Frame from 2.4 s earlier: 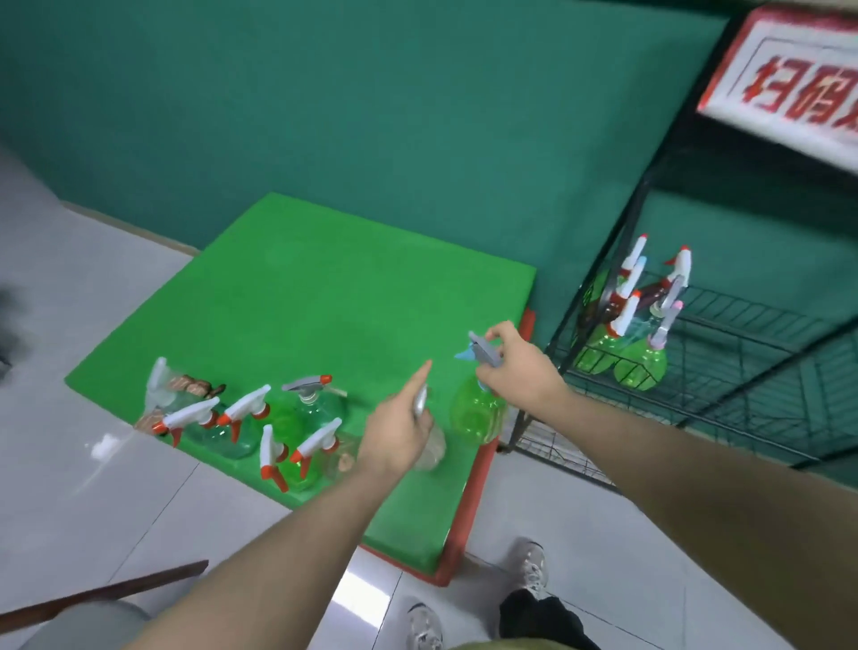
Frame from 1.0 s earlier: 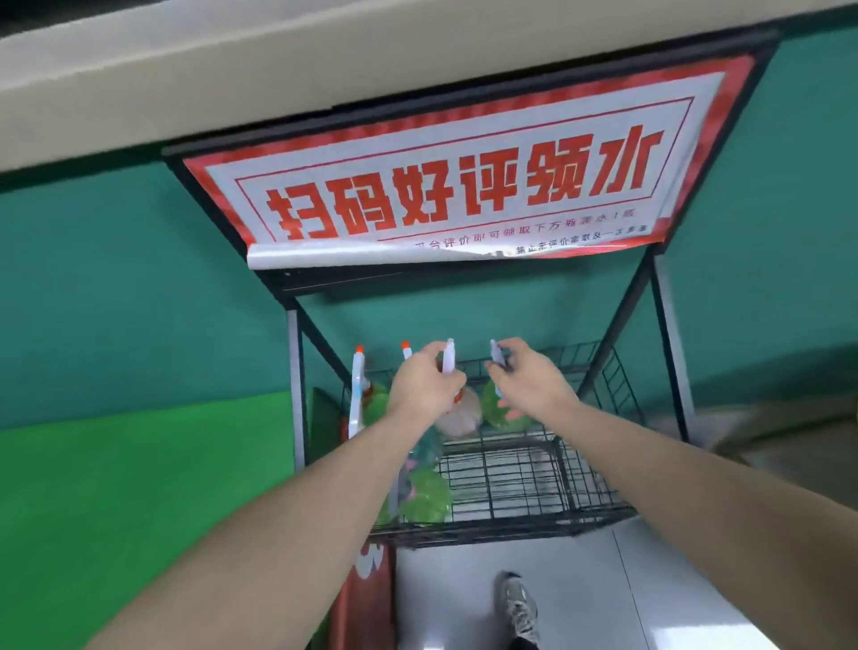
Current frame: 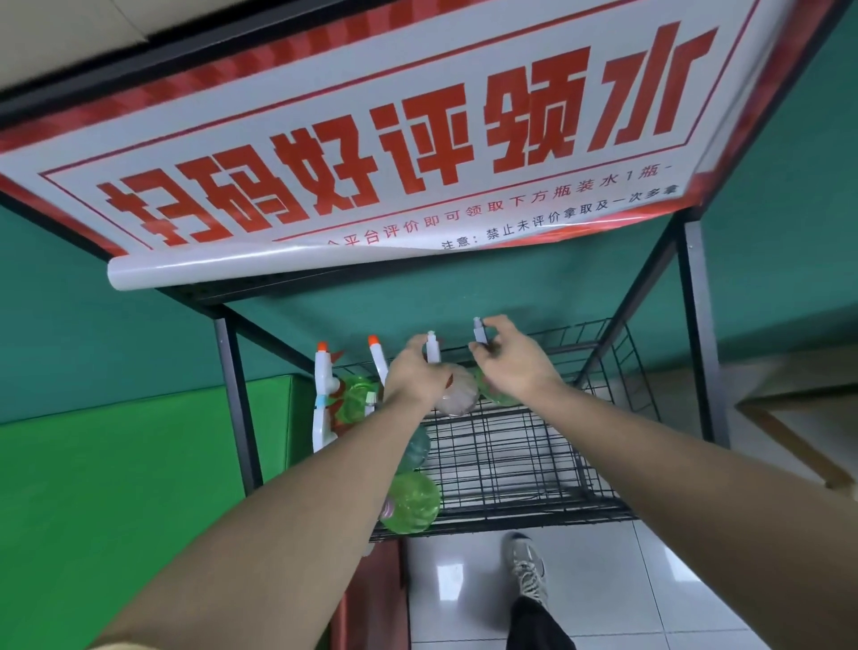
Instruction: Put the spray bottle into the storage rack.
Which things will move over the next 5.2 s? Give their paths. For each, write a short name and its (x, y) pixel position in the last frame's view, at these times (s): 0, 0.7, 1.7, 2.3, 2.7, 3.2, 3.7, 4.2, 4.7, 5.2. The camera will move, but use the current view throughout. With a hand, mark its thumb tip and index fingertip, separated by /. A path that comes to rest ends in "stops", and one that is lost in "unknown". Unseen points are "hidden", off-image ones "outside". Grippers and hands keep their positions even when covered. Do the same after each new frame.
teal spray bottle with gray and orange nozzle: outside outside outside outside outside outside outside outside (445, 521) (458, 472)
clear brownish spray bottle with white and orange nozzle: outside outside outside outside outside outside outside outside (507, 483) (505, 459)
left hand: (445, 366)/(436, 338) (435, 381)/(409, 344) outside outside outside outside outside outside/(297, 640) (439, 449)/(440, 422) (451, 433)/(441, 403)
right hand: (474, 340)/(479, 322) (497, 361)/(523, 312) outside outside outside outside outside outside/(422, 642) (545, 471)/(502, 458) (502, 433)/(496, 414)

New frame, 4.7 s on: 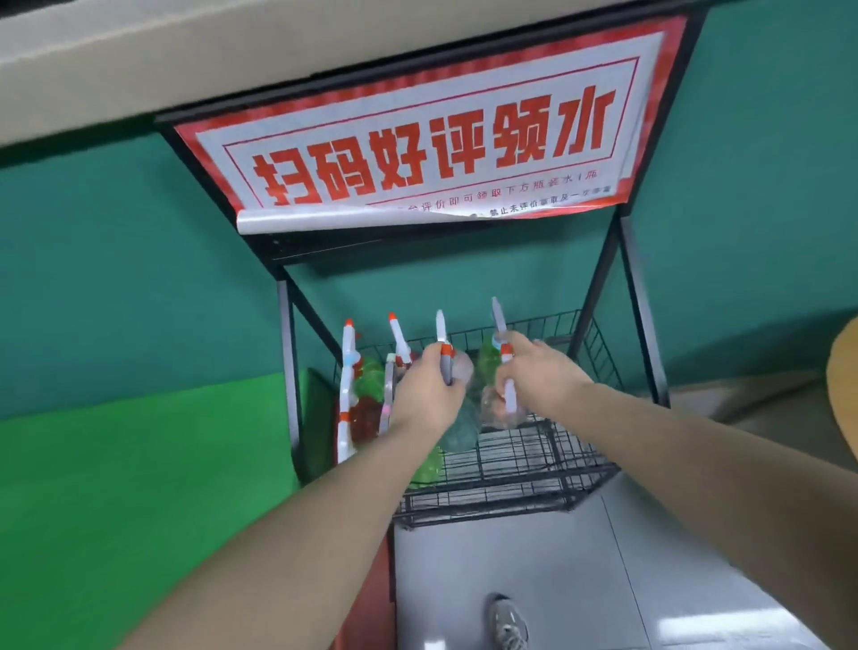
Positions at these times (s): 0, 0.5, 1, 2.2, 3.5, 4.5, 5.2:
green spray bottle with white and orange nozzle: outside outside outside outside outside outside (466, 428)
green spray bottle with white and orange nozzle: outside outside outside outside outside (372, 623) (520, 422)
left hand: (452, 376)/(451, 359) (456, 383)/(448, 362) (456, 390)/(440, 367) outside outside (233, 598)/(232, 585) (471, 375)/(468, 370)
right hand: (532, 400)/(498, 394) (497, 380)/(492, 372) (497, 380)/(488, 360) outside outside (355, 566)/(359, 531) (512, 378)/(507, 360)

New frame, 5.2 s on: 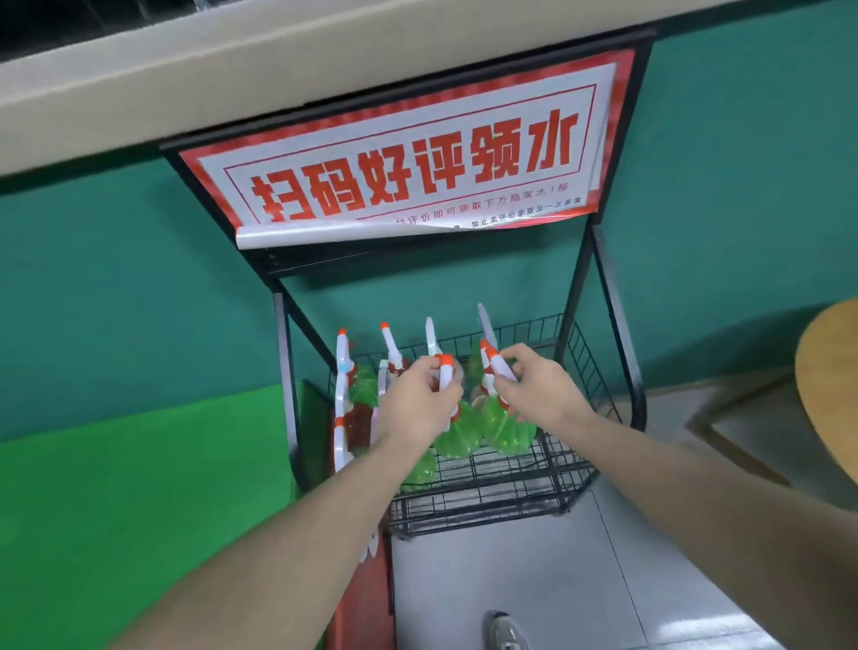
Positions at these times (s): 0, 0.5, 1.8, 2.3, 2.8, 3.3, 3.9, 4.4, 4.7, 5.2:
green spray bottle with white and orange nozzle: (456, 425) (458, 435) (456, 448) stops
green spray bottle with white and orange nozzle: (507, 418) (507, 423) (496, 444) (496, 444) (503, 444) stops
left hand: (459, 374)/(456, 370) (446, 389)/(441, 384) (445, 423)/(440, 409) (452, 423)/(434, 414) (443, 412)/(420, 412) (216, 514)/(197, 523) outside outside outside outside
right hand: (498, 377)/(493, 361) (491, 382)/(493, 368) (494, 420)/(494, 398) (482, 413)/(497, 396) (484, 389)/(507, 371) (231, 521)/(245, 494) outside outside outside outside

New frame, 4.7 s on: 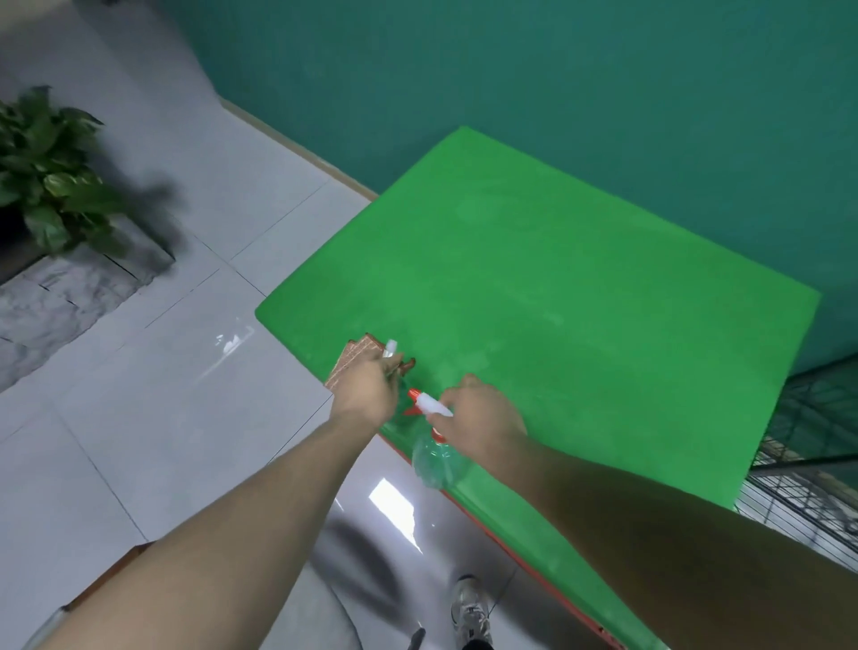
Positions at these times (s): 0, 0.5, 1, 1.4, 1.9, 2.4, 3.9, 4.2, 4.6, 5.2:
teal spray bottle with translucent nozzle: (394, 390) (552, 418) outside outside outside outside outside outside stops
teal spray bottle with white and orange nozzle: (438, 449) (643, 439) outside outside outside outside outside outside outside outside
left hand: (389, 369)/(398, 349) (574, 382)/(597, 364) outside outside outside outside outside outside outside outside
right hand: (428, 406)/(446, 413) (668, 423)/(703, 423) outside outside outside outside outside outside outside outside

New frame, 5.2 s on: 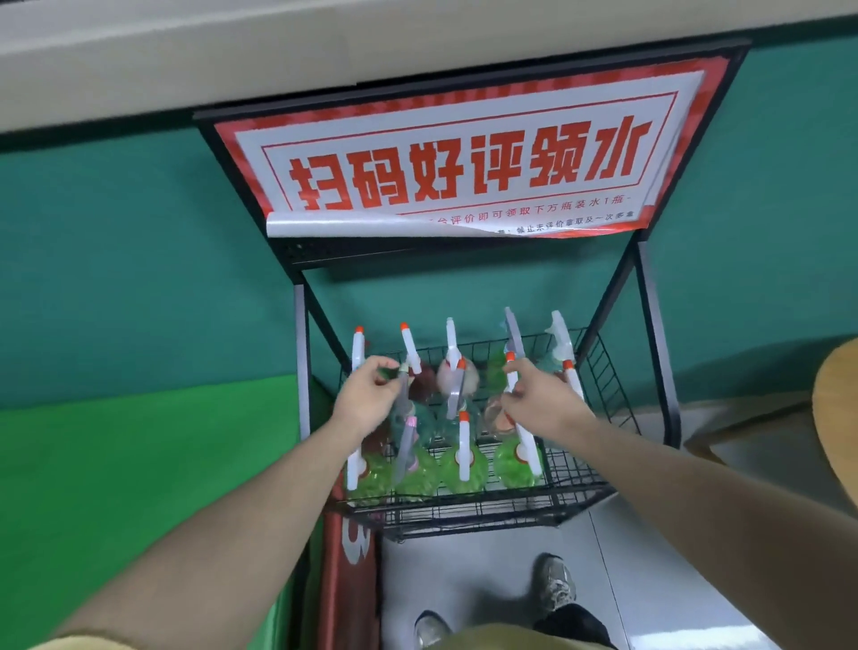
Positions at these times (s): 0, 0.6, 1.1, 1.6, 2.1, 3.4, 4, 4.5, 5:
left hand: (401, 374)/(399, 365) (376, 392)/(377, 372) (355, 405)/(369, 362) (355, 407)/(371, 366) (365, 363)/(364, 337) (361, 432)/(356, 388) (364, 424)/(365, 395) (461, 372)/(448, 363) (456, 374)/(452, 388)
right hand: (506, 393)/(505, 365) (456, 381)/(445, 366) (397, 381)/(406, 363) (390, 381)/(402, 360) (398, 336)/(411, 323) (393, 446)/(409, 429) (411, 415)/(420, 389) (494, 384)/(500, 359) (521, 385)/(527, 361)

